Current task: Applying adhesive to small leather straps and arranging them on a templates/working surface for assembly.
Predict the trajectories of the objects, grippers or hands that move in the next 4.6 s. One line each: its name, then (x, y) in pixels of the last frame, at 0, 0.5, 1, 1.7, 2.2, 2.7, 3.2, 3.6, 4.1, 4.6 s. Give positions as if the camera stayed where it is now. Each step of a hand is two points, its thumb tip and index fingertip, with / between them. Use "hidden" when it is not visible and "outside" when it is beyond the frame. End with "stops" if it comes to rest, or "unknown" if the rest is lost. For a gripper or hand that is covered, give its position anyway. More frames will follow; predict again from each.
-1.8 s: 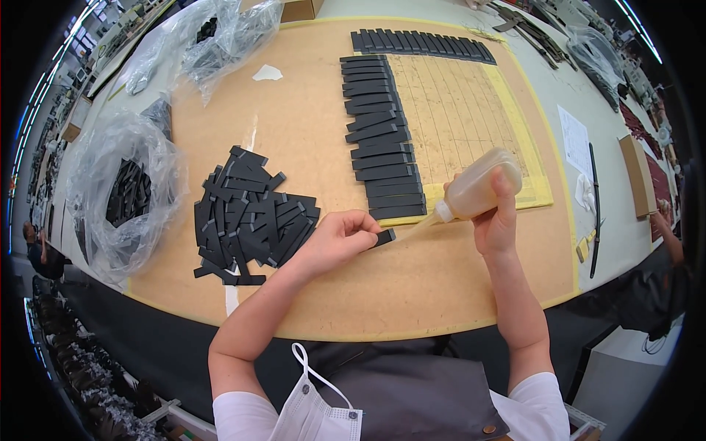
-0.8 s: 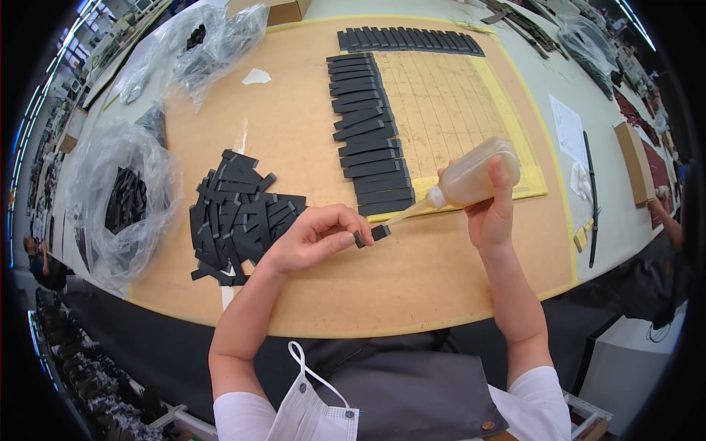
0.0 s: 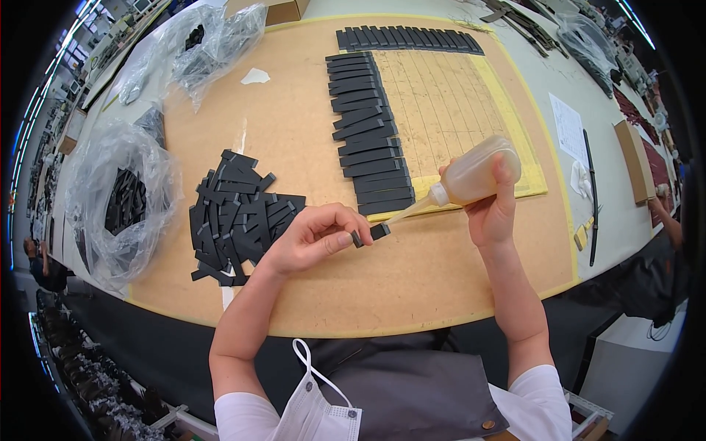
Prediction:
translucent glue squeeze bottle: (477, 174) (485, 170) (497, 164) (490, 165) (485, 166) (481, 170) (467, 174) stops
small black leather strap: (371, 234) (353, 209) (380, 177) (374, 182) stops
small black leather strap: hidden hidden hidden hidden (296, 238) (364, 228) (366, 235) (366, 237) (366, 235) (357, 236)
left hand: (352, 239)/(354, 239) (351, 207)/(353, 206) (381, 178)/(378, 174) (272, 211)/(264, 208) (297, 240)/(287, 233) (362, 237)/(367, 214) (361, 237)/(368, 234) (362, 239)/(370, 236) (361, 239)/(367, 237) (360, 235)/(366, 231)
right hand: (508, 157)/(481, 148) (521, 149)/(483, 145) (533, 146)/(493, 141) (528, 145)/(489, 140) (525, 145)/(484, 142) (514, 154)/(480, 144) (496, 157)/(471, 150) (491, 159)/(469, 150) (492, 160)/(469, 152) (497, 158)/(469, 151)

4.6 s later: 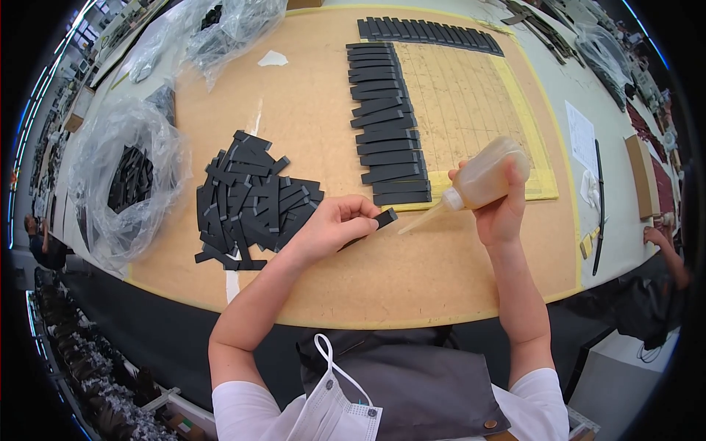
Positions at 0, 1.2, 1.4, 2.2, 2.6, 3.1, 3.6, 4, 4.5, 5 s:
translucent glue squeeze bottle: (488, 176) (489, 179) (493, 174) (485, 177) (482, 179) (480, 179) (515, 166) (520, 162) (518, 164) (508, 165)
small black leather strap: (372, 226) (387, 230) (388, 231) (368, 243) (367, 242) (367, 242) (379, 221) (405, 197) stops
left hand: (375, 225)/(380, 221) (367, 238)/(371, 238) (368, 238)/(371, 238) (373, 234)/(372, 238) (373, 234)/(373, 237) (373, 234)/(373, 237) (378, 217)/(378, 213) (400, 184)/(396, 181) (333, 173)/(326, 170) (307, 227)/(300, 218)
right hand: (517, 159)/(488, 150) (520, 163)/(494, 150) (524, 161)/(497, 148) (518, 159)/(488, 152) (508, 162)/(482, 153) (505, 165)/(482, 154) (550, 151)/(511, 144) (558, 151)/(518, 141) (557, 152)/(518, 142) (548, 152)/(508, 143)

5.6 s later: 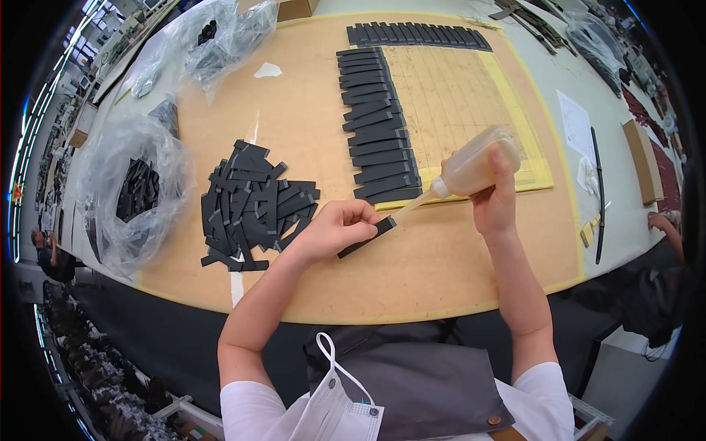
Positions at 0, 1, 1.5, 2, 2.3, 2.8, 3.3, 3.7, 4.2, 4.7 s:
translucent glue squeeze bottle: (477, 164) (474, 166) (486, 164) (479, 165) (477, 167) (480, 167) (472, 164) (484, 166) (494, 156) (499, 143)
small black leather strap: (367, 237) (361, 234) (369, 229) (375, 229) (379, 229) (377, 230) (362, 223) (308, 271) (329, 262) (387, 213)
right hand: (499, 149)/(477, 140) (497, 150)/(477, 142) (514, 144)/(484, 138) (506, 150)/(482, 140) (501, 153)/(480, 143) (504, 150)/(482, 141) (497, 145)/(476, 139) (514, 144)/(487, 139) (522, 137)/(493, 132) (534, 131)/(501, 123)

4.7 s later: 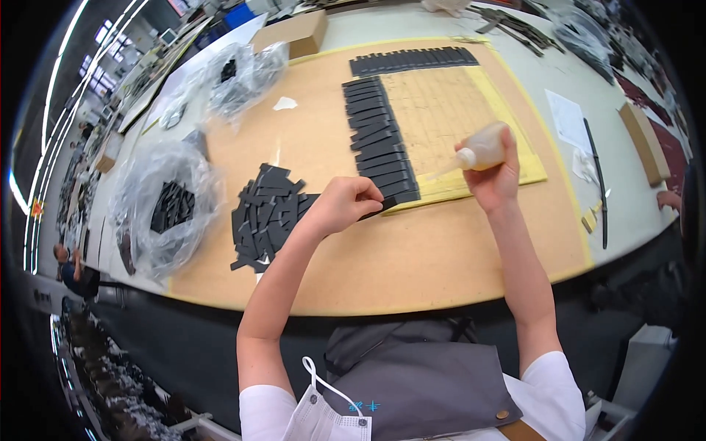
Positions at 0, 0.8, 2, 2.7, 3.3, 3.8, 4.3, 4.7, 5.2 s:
translucent glue squeeze bottle: (484, 148) (486, 155) (545, 138) (513, 153) (492, 257) (526, 218) (512, 95) (490, 149) (489, 152)
yellow-taped template board: (449, 130) (449, 130) (449, 130) (442, 131) (442, 165) (447, 166) (440, 166) (446, 168) (446, 168)
small black leather strap: (379, 206) (395, 203) (338, 130) stops
left hand: (378, 207)/(377, 204) (396, 208)/(390, 203) (391, 248)/(378, 218) (314, 216)/(323, 197) (296, 167)/(302, 164) (312, 149)/(327, 141) (329, 148)/(331, 134) (317, 157)/(320, 149) (274, 181)/(275, 172)
right hand: (512, 130)/(486, 130) (513, 135)/(484, 138) (565, 128)/(553, 129) (526, 135)/(512, 142) (522, 242)/(496, 235) (553, 195)/(521, 196) (538, 87)/(519, 92) (511, 133)/(490, 135) (513, 137)/(488, 137)

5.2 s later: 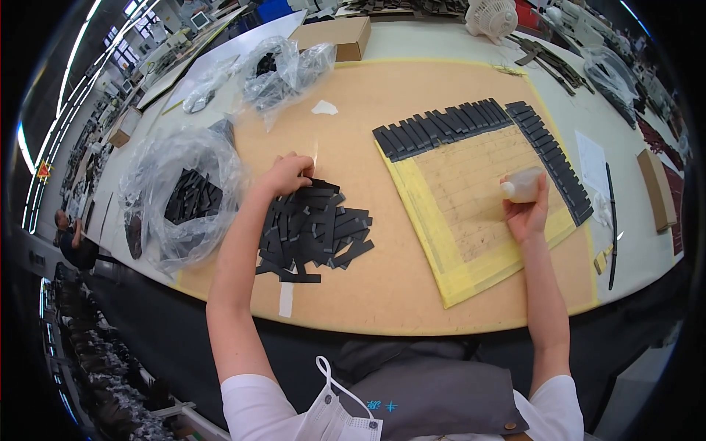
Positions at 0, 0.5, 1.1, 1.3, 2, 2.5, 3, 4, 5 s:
translucent glue squeeze bottle: (523, 185) (524, 186) (518, 187) (522, 187) (518, 179) (511, 191) (509, 191) (511, 191) (498, 187)
small black leather strap: (318, 183) (401, 224) (398, 228) (412, 219) (420, 226) (421, 232) (422, 234) (416, 226) (353, 185)
left hand: (307, 185)/(309, 176) (377, 218)/(373, 212) (390, 231)/(388, 224) (404, 226)/(403, 216) (412, 228)/(415, 226) (411, 232)/(416, 233) (413, 234)/(417, 234) (411, 228)/(413, 226) (349, 180)/(352, 177)
right hand: (547, 175)/(523, 170) (548, 175)/(524, 172) (543, 178)/(517, 174) (548, 178)/(519, 173) (544, 171)/(518, 160) (532, 178)/(513, 170) (529, 181)/(512, 172) (537, 178)/(509, 175) (526, 174)/(493, 175)

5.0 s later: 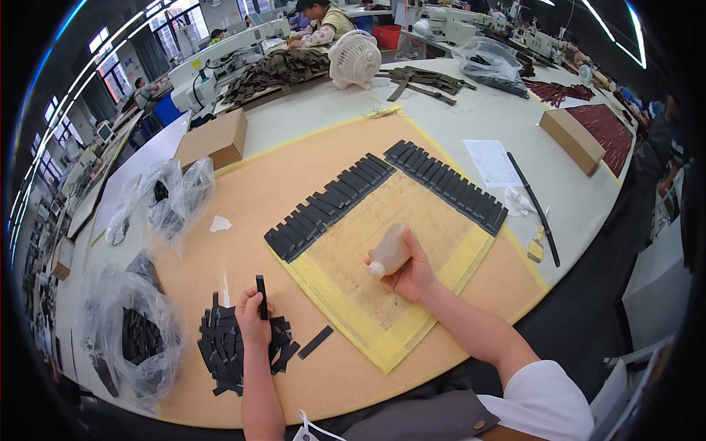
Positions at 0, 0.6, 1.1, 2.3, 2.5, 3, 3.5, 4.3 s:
translucent glue squeeze bottle: (390, 250) (400, 252) (391, 125) (450, 96) (497, 111) (465, 102) (452, 148) (392, 307)
small black leather strap: (261, 298) (230, 250) (229, 247) (224, 253) (224, 252) (226, 250) (231, 237) (286, 364)
left hand: (257, 295)/(258, 291) (228, 250)/(230, 249) (227, 244)/(228, 246) (221, 249)/(222, 250) (223, 248)/(224, 249) (225, 247)/(226, 248) (229, 236)/(229, 237) (302, 362)/(300, 356)
right hand: (414, 227)/(383, 239) (423, 228)/(387, 237) (397, 107)/(378, 125) (456, 84)/(444, 94) (504, 101)/(496, 108) (478, 92)/(462, 99) (468, 131)/(442, 143) (420, 281)/(376, 298)

